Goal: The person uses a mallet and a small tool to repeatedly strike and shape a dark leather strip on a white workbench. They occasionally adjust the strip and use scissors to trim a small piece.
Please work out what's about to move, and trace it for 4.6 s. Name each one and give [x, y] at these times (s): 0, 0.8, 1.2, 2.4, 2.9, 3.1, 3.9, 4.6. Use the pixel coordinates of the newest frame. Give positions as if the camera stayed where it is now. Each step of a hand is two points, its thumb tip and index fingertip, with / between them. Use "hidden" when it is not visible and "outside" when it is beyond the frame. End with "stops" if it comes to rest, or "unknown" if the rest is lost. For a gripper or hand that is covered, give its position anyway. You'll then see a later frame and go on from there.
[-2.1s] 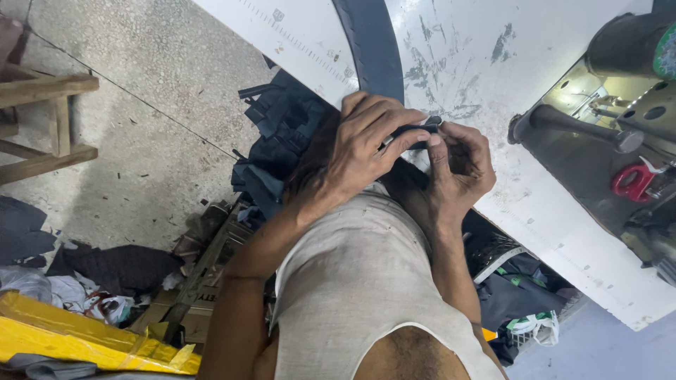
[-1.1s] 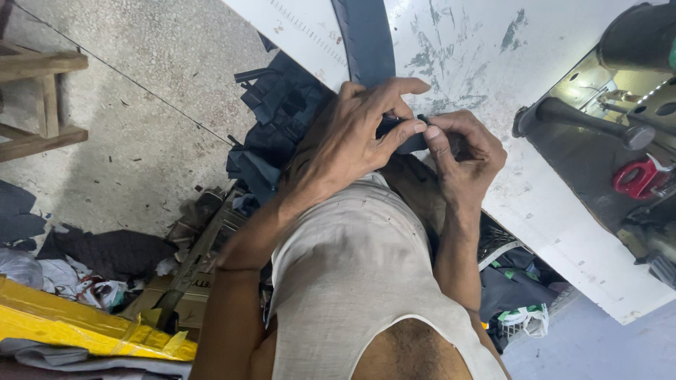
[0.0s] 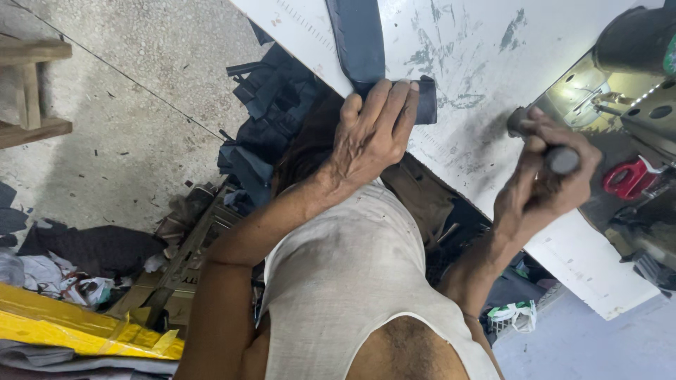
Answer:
long dark leather strip: [364, 61] [362, 38] [365, 15] [429, 68] [394, 51] [396, 46] [406, 57] [409, 52]
dark metal rod mallet: [543, 144] [478, 91] [456, 101] [549, 45] [524, 32] stops
red-handled scissors: [640, 175] [640, 175] [640, 175] [640, 175] [640, 175] [640, 175] [640, 175] [498, 229]
left hand: [399, 107]/[408, 87] [417, 104]/[407, 83] [414, 104]/[414, 86] [430, 48]/[437, 23] [418, 100]/[418, 96] [420, 101]/[432, 83] [422, 91]/[419, 79] [434, 87]/[431, 80]
right hand: [545, 138]/[555, 137] [455, 88]/[458, 74] [433, 111]/[441, 95] [521, 34]/[516, 40] [457, 117]/[490, 93] [451, 95]/[471, 90] [608, 174]/[650, 183] [458, 237]/[476, 248]

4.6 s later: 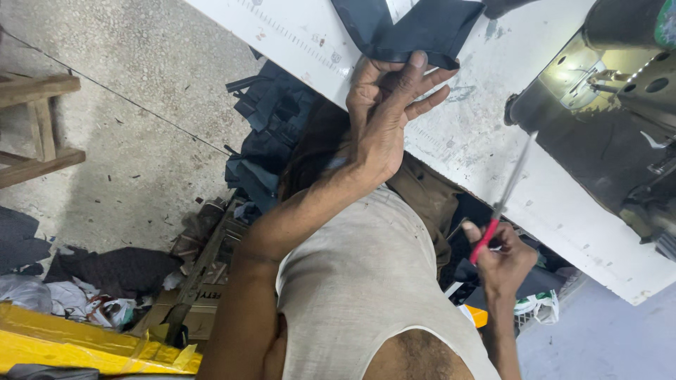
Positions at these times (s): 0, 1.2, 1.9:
long dark leather strip: [389, 37] [394, 41] [393, 52]
red-handled scissors: [499, 211] [480, 132] [470, 152]
left hand: [417, 70]/[416, 63] [421, 74]/[425, 67] [420, 84]/[417, 78]
right hand: [468, 222]/[488, 233] [459, 154]/[490, 157] [465, 168]/[480, 186]

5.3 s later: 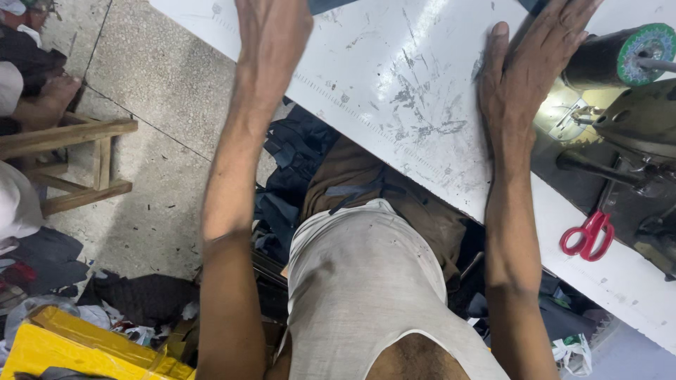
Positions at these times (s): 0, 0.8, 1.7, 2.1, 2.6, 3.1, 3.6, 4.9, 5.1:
short dark leather strip: [330, 4] [368, 80] [369, 84] [370, 84] [371, 87] [373, 87] [373, 91] [363, 87] [362, 86]
left hand: outside [394, 94]/[405, 75] [394, 95]/[403, 98] [397, 125]/[401, 102] [404, 121]/[402, 99] [405, 113]/[404, 101] stops
right hand: [498, 34]/outside [425, 104]/[441, 82] [417, 118]/[425, 106] [416, 132]/[425, 110] [415, 127]/[429, 106] [418, 122]/[431, 120] [413, 118]/[430, 121] [419, 114]/[423, 98] [420, 112]/[422, 97]

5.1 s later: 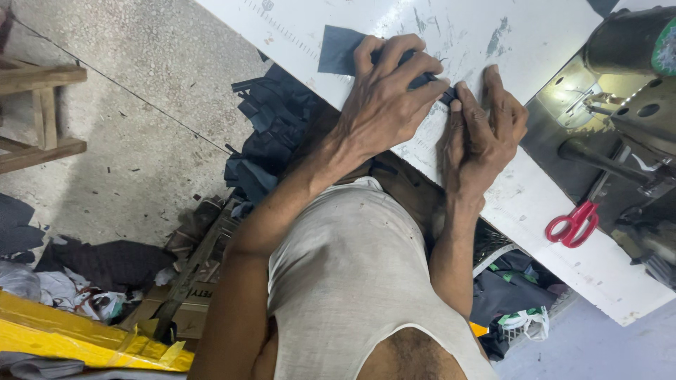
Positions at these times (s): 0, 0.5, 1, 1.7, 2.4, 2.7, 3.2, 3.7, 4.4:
dark metal rod mallet: [606, 164] [606, 164] [606, 164] [606, 164] [497, 108] [479, 112] [475, 109] [475, 106] [460, 100]
left hand: [438, 99]/[442, 87] [435, 95]/[439, 85] [433, 95]/[436, 83] [427, 96]/[436, 86] [431, 98]/[436, 87] [420, 100]/[431, 68] [417, 89]/[420, 72] [414, 86]/[415, 82] [408, 87]/[409, 78]
right hand: [452, 105]/[459, 88] [452, 101]/[460, 84] [454, 103]/[462, 85] [586, 179]/[644, 194] [483, 100]/[487, 94] [459, 99]/[463, 98] [455, 98]/[460, 95] [455, 97]/[461, 93] [449, 91]/[453, 87]

